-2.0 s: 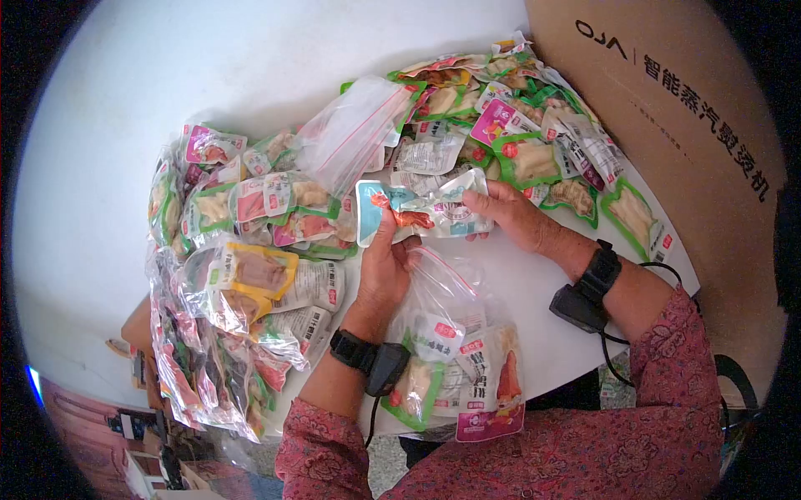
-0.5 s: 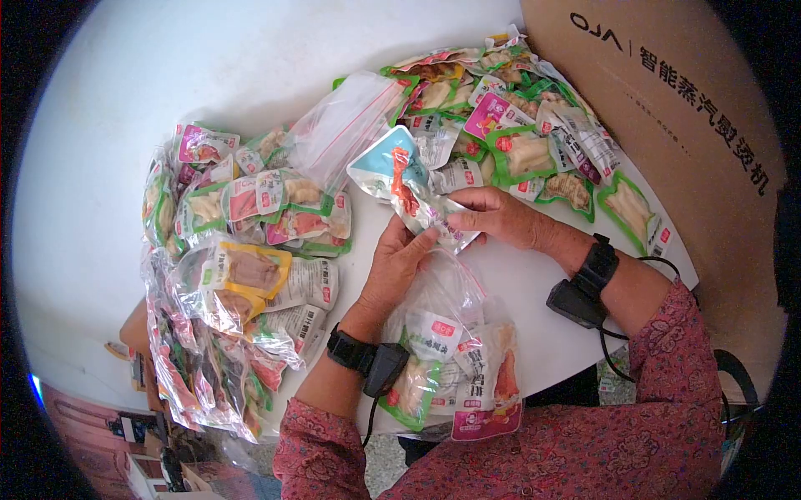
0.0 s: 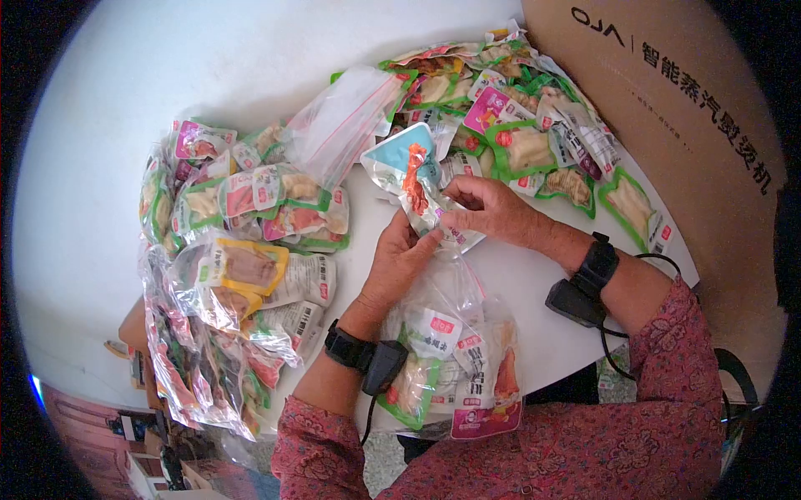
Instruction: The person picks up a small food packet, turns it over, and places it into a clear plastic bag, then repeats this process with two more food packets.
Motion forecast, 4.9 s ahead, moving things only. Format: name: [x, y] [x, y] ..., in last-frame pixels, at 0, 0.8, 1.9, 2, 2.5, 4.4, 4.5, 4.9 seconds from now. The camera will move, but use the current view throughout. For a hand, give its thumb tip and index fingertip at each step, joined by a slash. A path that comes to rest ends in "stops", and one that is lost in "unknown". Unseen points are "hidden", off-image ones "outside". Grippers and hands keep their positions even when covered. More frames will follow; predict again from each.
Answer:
blue and white drumstick snack packet: [422, 191] [431, 190] [452, 168] [452, 169] [444, 173] stops
left hand: [441, 232]/[434, 200] [440, 233]/[441, 206] [427, 218]/[430, 210] [426, 219]/[431, 212] [421, 218]/[424, 206] [424, 226]/[426, 206] stops
right hand: [446, 222]/[446, 210] [451, 212]/[463, 217] [449, 200]/[441, 200] [447, 203]/[439, 202] [461, 174]/[446, 180] stops

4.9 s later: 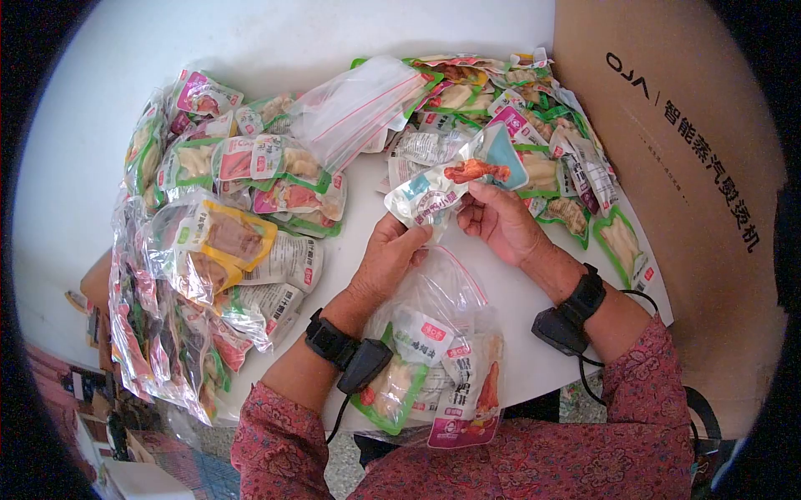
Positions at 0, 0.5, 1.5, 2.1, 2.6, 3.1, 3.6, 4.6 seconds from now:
blue and white drumstick snack packet: [454, 179] [454, 178] [458, 181] [465, 184] [458, 177] [452, 215] stops
left hand: [428, 228]/[432, 209] [424, 225]/[431, 212] [424, 217]/[432, 214] [429, 215]/[432, 208] [415, 210]/[416, 196] [448, 236]/[451, 244] [431, 224]/[436, 234] [431, 241]/[442, 216]
right hand: [477, 184]/[461, 186] [478, 183]/[464, 187] [488, 169]/[467, 172] [496, 168]/[473, 174] [492, 168]/[465, 173] [466, 199]/[454, 217] [471, 192]/[464, 223] [471, 187]/[456, 214]

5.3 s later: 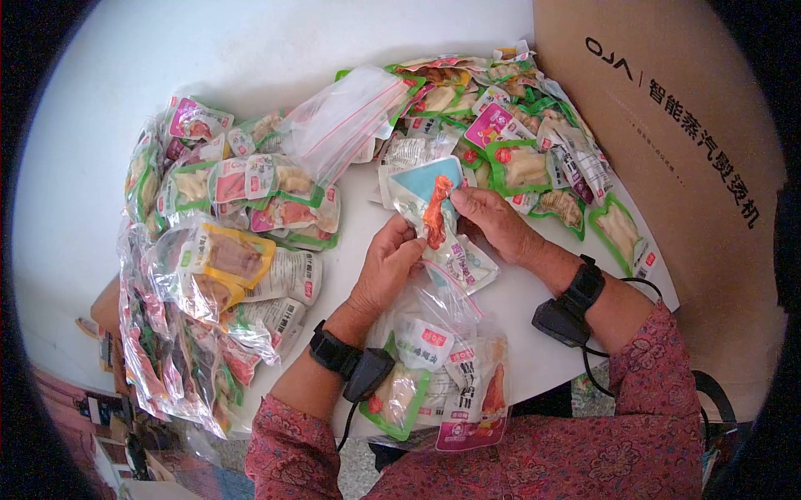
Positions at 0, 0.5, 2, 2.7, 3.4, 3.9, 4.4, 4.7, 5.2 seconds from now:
blue and white drumstick snack packet: [438, 224] [442, 223] [445, 225] [444, 227] [447, 223] [433, 210] [400, 303] [399, 356] [403, 348]
clear zip bag holding snack packets: [437, 352] [437, 352] [437, 352] [437, 352] [437, 350] [429, 356] [402, 352] [413, 353] [434, 332]
left hand: [421, 242]/[431, 221] [427, 243]/[435, 225] [425, 228]/[435, 234] [432, 233]/[440, 232] [424, 221]/[424, 220] [415, 236]/[407, 237] [405, 223]/[400, 226] [418, 220]/[415, 228] [418, 232]/[415, 239]
right hand: [456, 190]/[444, 219] [452, 199]/[440, 218] [456, 192]/[434, 212] [454, 195]/[438, 219] [460, 186]/[451, 211] [461, 183]/[435, 195] [427, 257]/[414, 263] [416, 303]/[406, 316] [450, 213]/[445, 202]

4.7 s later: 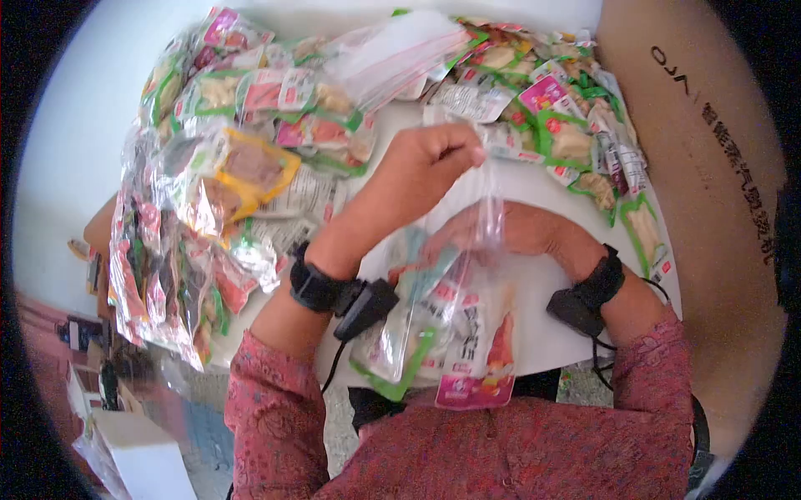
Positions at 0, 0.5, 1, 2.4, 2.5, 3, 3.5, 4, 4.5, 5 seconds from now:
clear zip bag holding snack packets: [448, 294] [460, 282] [462, 286] [474, 302] stops
pink and white snack packet: [491, 139] [491, 139] [468, 129] [509, 144] [512, 134] [512, 123] [495, 139] [495, 140] [500, 149] [497, 151]
left hand: [474, 155]/[468, 164] [459, 175]/[454, 182] [458, 165]/[459, 179] [460, 193]/[471, 196] [460, 191]/[471, 193] [462, 154]/[467, 154] [467, 164]/[468, 160] [469, 164]/[472, 164] [458, 151]/[471, 165] [458, 158]/[467, 164]
right hand: [455, 242]/[437, 257] [498, 163]/[494, 151] [499, 171]/[493, 131] [499, 172]/[487, 143] [500, 166]/[489, 136] [515, 140]/[510, 104] [492, 154]/[487, 158] [496, 151]/[498, 163] stops

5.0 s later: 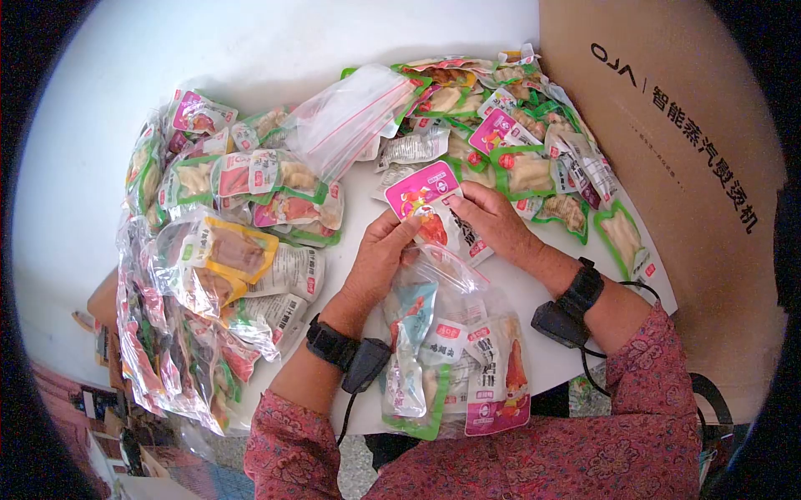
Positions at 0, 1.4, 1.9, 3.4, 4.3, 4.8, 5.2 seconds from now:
left hand: [416, 217]/[426, 220] [414, 220]/[423, 217] [430, 237]/[429, 205] [428, 227]/[433, 211] [427, 230]/[435, 220] [428, 239]/[437, 224] [427, 239]/[437, 221]

